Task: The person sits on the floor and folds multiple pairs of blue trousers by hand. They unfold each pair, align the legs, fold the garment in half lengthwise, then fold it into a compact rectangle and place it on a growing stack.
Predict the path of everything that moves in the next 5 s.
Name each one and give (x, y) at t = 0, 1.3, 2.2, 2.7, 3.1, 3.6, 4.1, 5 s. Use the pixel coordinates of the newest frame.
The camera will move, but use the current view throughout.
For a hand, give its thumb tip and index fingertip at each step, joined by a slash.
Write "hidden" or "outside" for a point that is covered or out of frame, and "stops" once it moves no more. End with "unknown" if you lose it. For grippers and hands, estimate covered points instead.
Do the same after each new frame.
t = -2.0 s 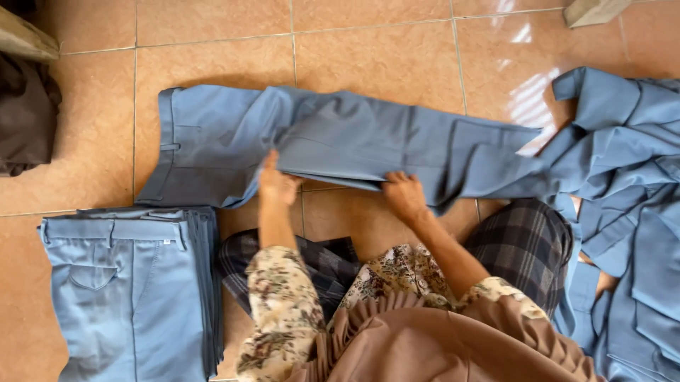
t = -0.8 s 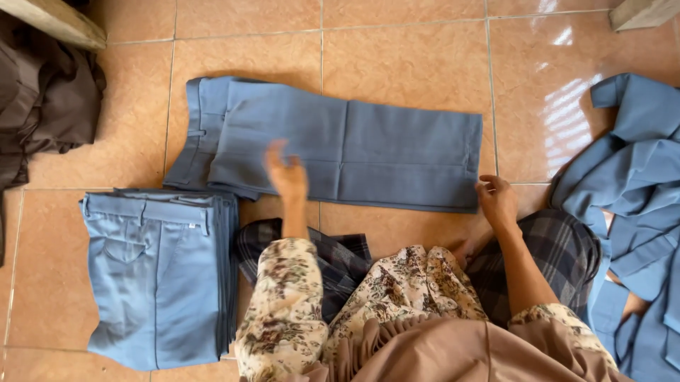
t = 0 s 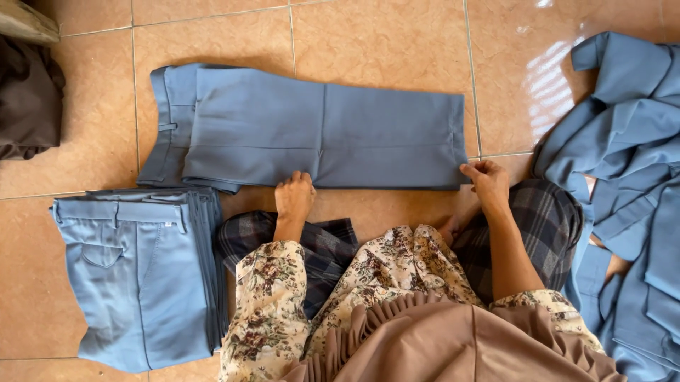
blue trousers: (313, 133) (364, 138) (322, 130) (325, 135) (330, 130) (339, 135) (372, 136) (379, 147)
left hand: (310, 188)/(304, 183) (470, 161)/(463, 149) (363, 142)/(356, 124) (346, 149)/(340, 128) (347, 172)/(333, 153) (363, 182)/(349, 167) (354, 153)/(373, 153) (331, 189)/(311, 165)
right hand: (461, 166)/(467, 169) (523, 101)/(538, 74) (419, 126)/(426, 113) (447, 126)/(461, 108) (439, 159)/(451, 140) (481, 147)/(488, 145) (364, 159)/(379, 124) (429, 164)/(429, 147)

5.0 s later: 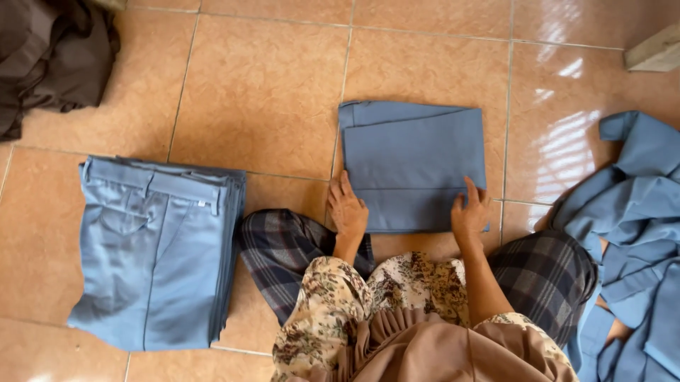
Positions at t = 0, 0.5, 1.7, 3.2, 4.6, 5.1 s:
blue trousers: (412, 170) (412, 163) (413, 164) (401, 165) (395, 177) (225, 188)
left hand: (357, 200)/(344, 174) (376, 186)/(371, 167) (375, 186)/(370, 167) (432, 148)/(409, 124) (380, 217)/(375, 216) (186, 225)/(185, 224)
right hand: (456, 195)/(459, 179) (432, 193)/(442, 174) (460, 177)/(468, 159) (420, 214)/(419, 205) (462, 188)/(463, 183) (300, 119)/(309, 103)

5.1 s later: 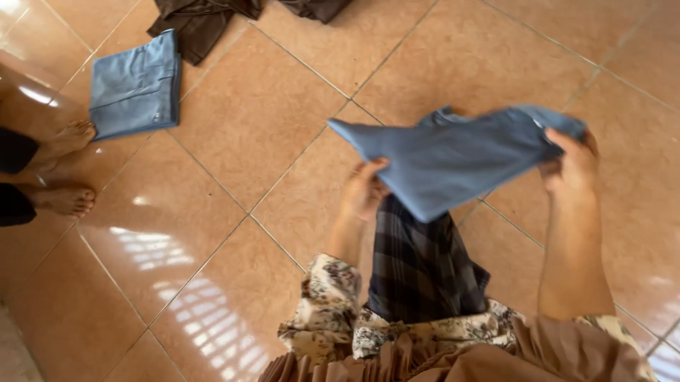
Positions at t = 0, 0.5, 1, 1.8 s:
blue trousers: (452, 157) (325, 148) (317, 150) (343, 161)
left hand: (389, 166)/(386, 164) (297, 215)/(281, 207) (293, 202)/(270, 191) (474, 158)/(468, 127)
right hand: (546, 134)/(566, 124) (385, 153)/(407, 132) (383, 151)/(395, 123) (492, 175)/(516, 148)

